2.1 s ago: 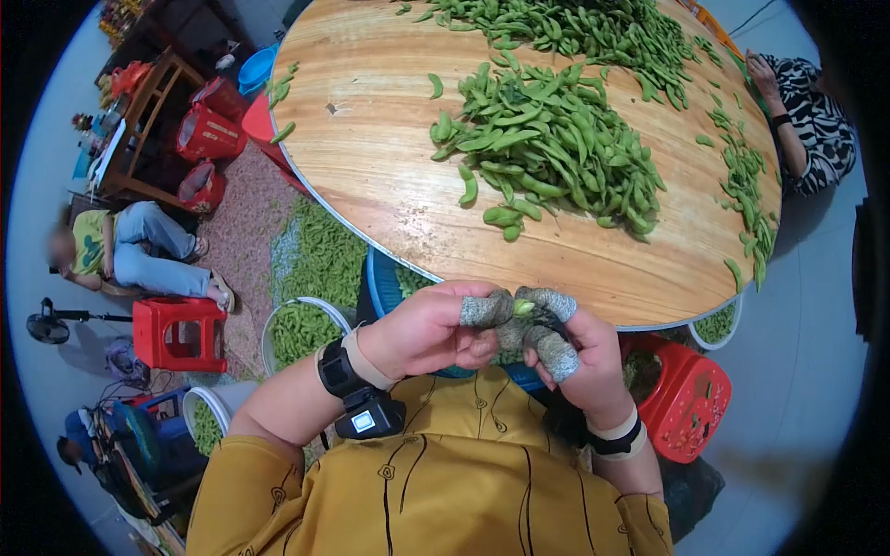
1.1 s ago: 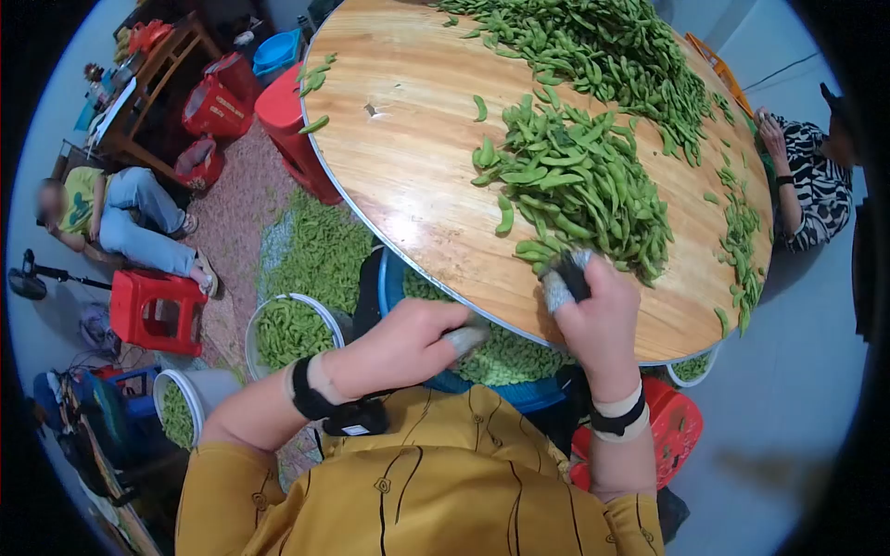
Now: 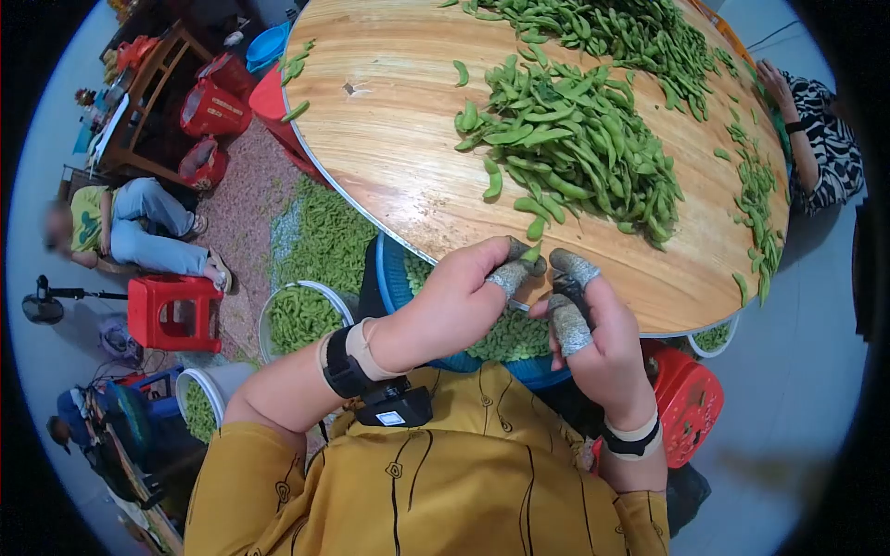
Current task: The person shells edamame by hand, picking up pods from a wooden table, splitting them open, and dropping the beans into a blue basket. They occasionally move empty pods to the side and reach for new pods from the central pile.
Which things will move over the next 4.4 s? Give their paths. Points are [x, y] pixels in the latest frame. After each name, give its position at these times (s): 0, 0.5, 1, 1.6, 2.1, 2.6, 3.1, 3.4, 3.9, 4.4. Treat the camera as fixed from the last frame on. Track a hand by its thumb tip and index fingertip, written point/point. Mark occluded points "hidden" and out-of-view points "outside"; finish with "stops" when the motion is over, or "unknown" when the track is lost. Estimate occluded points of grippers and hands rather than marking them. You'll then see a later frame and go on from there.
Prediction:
green edamame pod: [531, 254] [545, 287] [552, 308] hidden hidden hidden hidden hidden hidden hidden
short green edamame pod: [535, 228] [535, 228] [535, 228] [532, 227] [551, 254] [548, 267] [545, 281] [541, 285] [536, 305] [485, 338]
left hand: [513, 275]/[534, 274] [523, 296]/[530, 290] [533, 295]/[537, 318] [390, 345]/[379, 326] [511, 266]/[546, 234] [522, 305]/[535, 295] [513, 301]/[534, 296] [507, 300]/[528, 294] [520, 301]/[530, 313] [466, 344]/[456, 337]
right hand: [553, 314]/[554, 266] [567, 322]/[548, 272] [544, 329]/[546, 292] [535, 245]/[550, 227] [565, 265]/[564, 266] [559, 307]/[556, 289] [565, 330]/[553, 275] [567, 332]/[551, 274] [544, 335]/[528, 292] [516, 341]/[526, 323]

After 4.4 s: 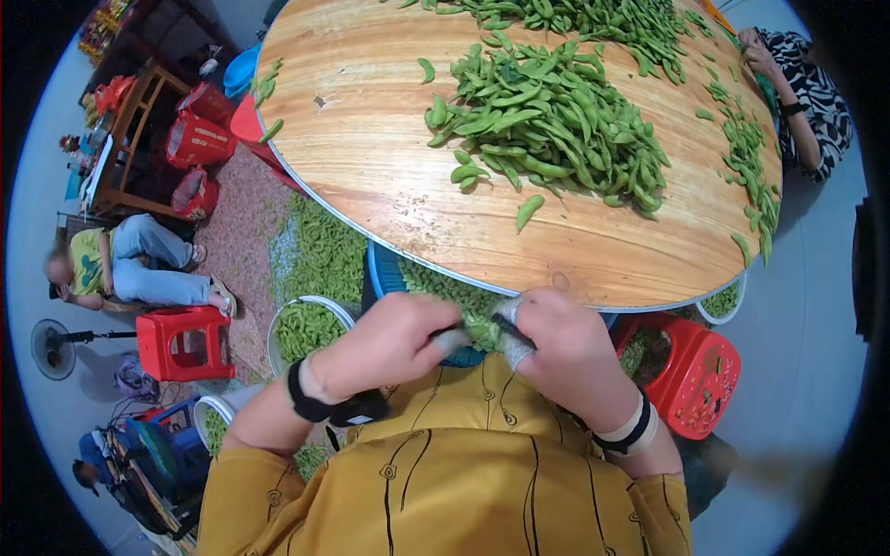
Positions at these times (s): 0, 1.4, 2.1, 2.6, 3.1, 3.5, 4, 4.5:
green edamame pod: [528, 211] [530, 267] [521, 283] [508, 302] [498, 315] hidden hidden hidden
green edamame pod: [464, 172] [464, 172] [464, 172] [464, 172] [464, 172] [464, 172] [486, 212] [507, 254]
left hand: [461, 339]/[450, 333] [513, 281]/[512, 276] [499, 301]/[496, 300] [481, 320]/[503, 323] [472, 322]/[480, 323] [347, 345]/[351, 329] [471, 243]/[495, 256] [468, 283]/[501, 269]
right hand: [510, 330]/[518, 310] [545, 302]/[524, 257] [540, 315]/[517, 274] [522, 314]/[532, 280] [516, 320]/[525, 298] [495, 239]/[501, 219] [489, 269]/[497, 250] [532, 310]/[520, 255]

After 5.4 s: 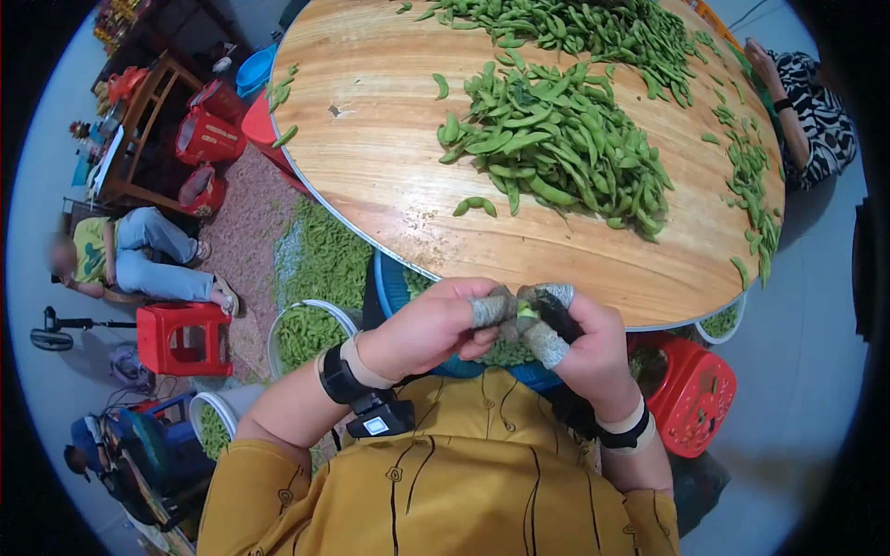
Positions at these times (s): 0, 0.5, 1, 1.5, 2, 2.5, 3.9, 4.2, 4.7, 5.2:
curved green edamame pod: [476, 203] [476, 203] [492, 218] [525, 283] [520, 335] [520, 316] [523, 298] [525, 326] [509, 330] [511, 330]
left hand: [507, 298]/[510, 319] [421, 319]/[418, 301] [483, 236]/[492, 229] [506, 297]/[517, 285] [511, 313]/[524, 332] [505, 336]/[520, 324] [521, 325]/[512, 315] [512, 334]/[539, 336] [485, 350]/[503, 353] [473, 359]/[506, 357]
right hand: [526, 328]/[524, 294] [497, 356]/[502, 337] [500, 483]/[483, 447] [553, 312]/[564, 286] [547, 336]/[541, 319] [542, 365]/[525, 319] [548, 339]/[526, 307] [555, 359]/[531, 328] [539, 354]/[552, 340] [526, 361]/[536, 346]

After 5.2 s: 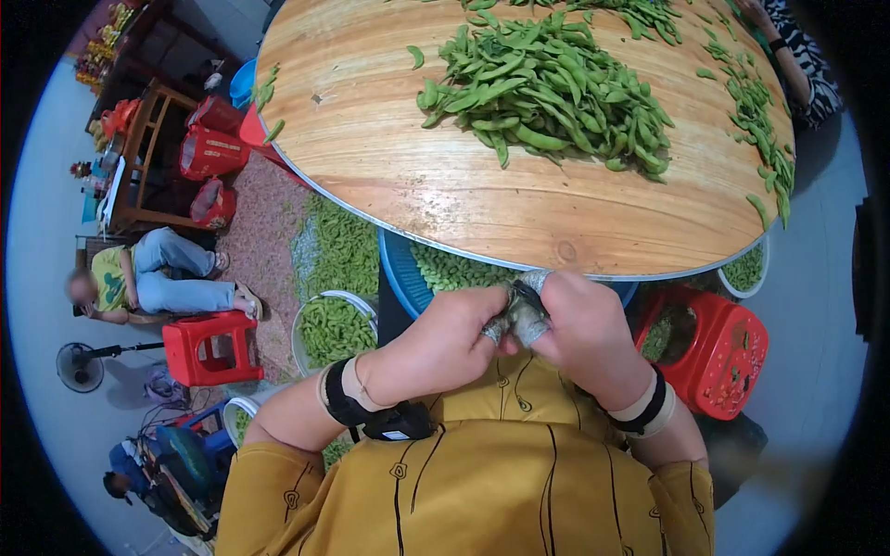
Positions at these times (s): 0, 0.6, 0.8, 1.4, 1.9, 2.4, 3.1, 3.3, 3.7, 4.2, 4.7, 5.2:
curved green edamame pod: [513, 289] [515, 289] [516, 283] [518, 308] [442, 286] hidden hidden hidden hidden hidden hidden hidden
green edamame pod: hidden hidden hidden hidden hidden hidden [553, 215] [553, 233] [547, 249] [539, 246] [536, 241] [548, 260]
left hand: [476, 323]/[512, 319] [482, 321]/[518, 268] [486, 313]/[522, 270] [492, 317]/[519, 291] [438, 304]/[444, 288] [402, 298]/[409, 259] [511, 249]/[524, 220] [513, 264]/[527, 244] [526, 278]/[543, 255] [510, 278]/[538, 255] [525, 272]/[539, 256] [527, 284]/[542, 282]
right hand: [534, 322]/[542, 303] [533, 297]/[536, 272] [537, 295]/[542, 268] [531, 316]/[537, 285] [569, 192]/[582, 174] [575, 157]/[588, 134] [570, 225]/[567, 222] [574, 233]/[566, 235] [568, 254]/[558, 247] [575, 283]/[550, 230] [569, 288]/[545, 237] [572, 292]/[540, 248]

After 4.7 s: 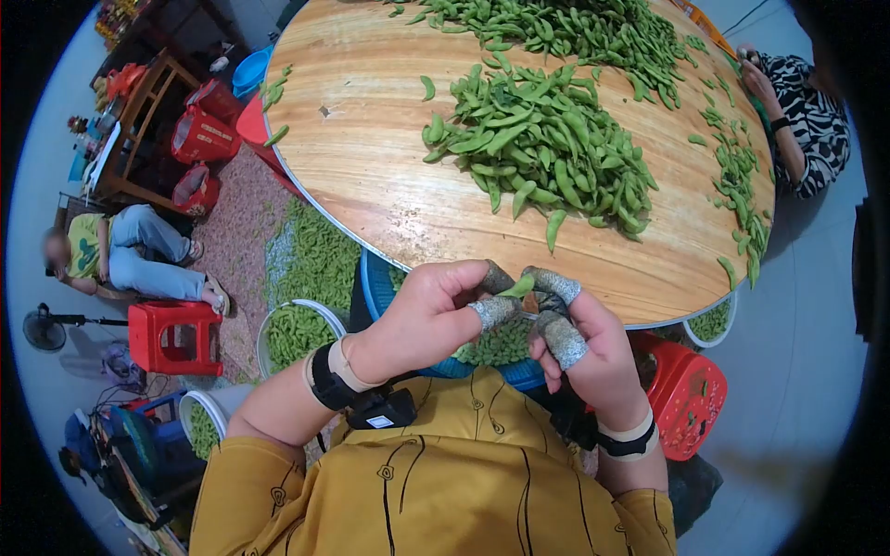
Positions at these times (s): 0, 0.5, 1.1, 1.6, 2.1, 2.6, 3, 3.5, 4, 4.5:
green edamame pod: [519, 286] [528, 306] [516, 309] [502, 315] [499, 345] hidden hidden hidden hidden hidden
green edamame pod: [553, 227] [553, 227] [553, 227] [553, 227] [553, 227] [556, 225] [532, 279] [532, 294] [531, 311] [517, 312]
left hand: [505, 314]/[519, 300] [507, 325]/[521, 325] [497, 311]/[507, 325] [456, 336]/[490, 323] [474, 364]/[504, 316] [399, 344]/[411, 325] [525, 301]/[540, 304] [507, 314]/[528, 305] [513, 339]/[510, 335] [505, 311]/[509, 332]
right hand: [543, 332]/[527, 284] [547, 336]/[522, 294] [533, 339]/[515, 314] [533, 338]/[544, 315] [506, 374]/[508, 361] [554, 252]/[570, 234] [543, 323]/[549, 300] [543, 336]/[539, 287] [547, 337]/[523, 305] [542, 342]/[518, 313]

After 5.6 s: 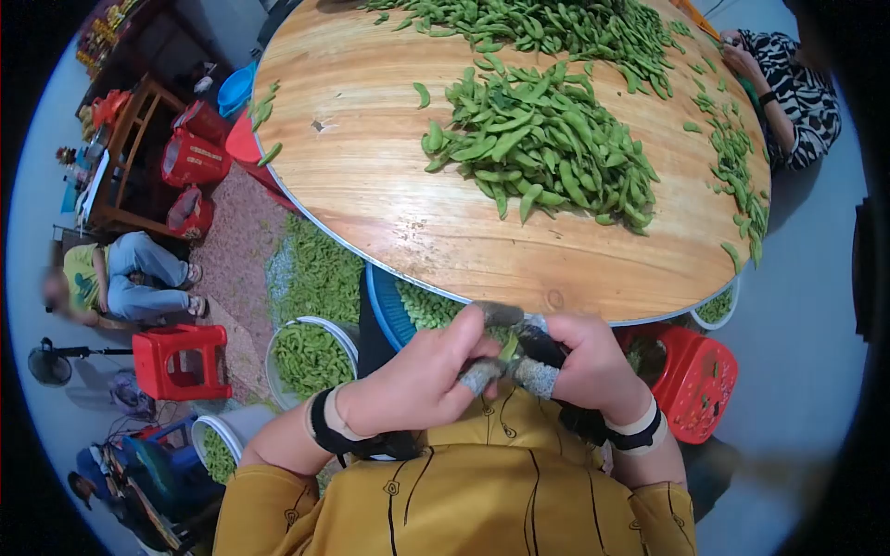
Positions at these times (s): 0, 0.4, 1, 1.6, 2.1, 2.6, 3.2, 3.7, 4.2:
green edamame pod: [528, 202] [528, 202] [539, 258] [554, 294] [545, 312] [536, 329] [507, 346] hidden hidden
left hand: [479, 372]/[494, 326] [412, 326]/[420, 307] [529, 281]/[539, 271] [527, 303]/[535, 286] [507, 326]/[508, 296] [522, 347]/[522, 352] [481, 364]/[477, 355] [492, 369]/[497, 372] [342, 351]/[347, 338]
right hand: [515, 368]/[516, 354] [494, 351]/[504, 343] [572, 331]/[563, 274] [576, 312]/[552, 271] [541, 320]/[523, 286] [553, 344]/[552, 317] [538, 377]/[548, 363] [520, 367]/[529, 349] [570, 287]/[579, 268]

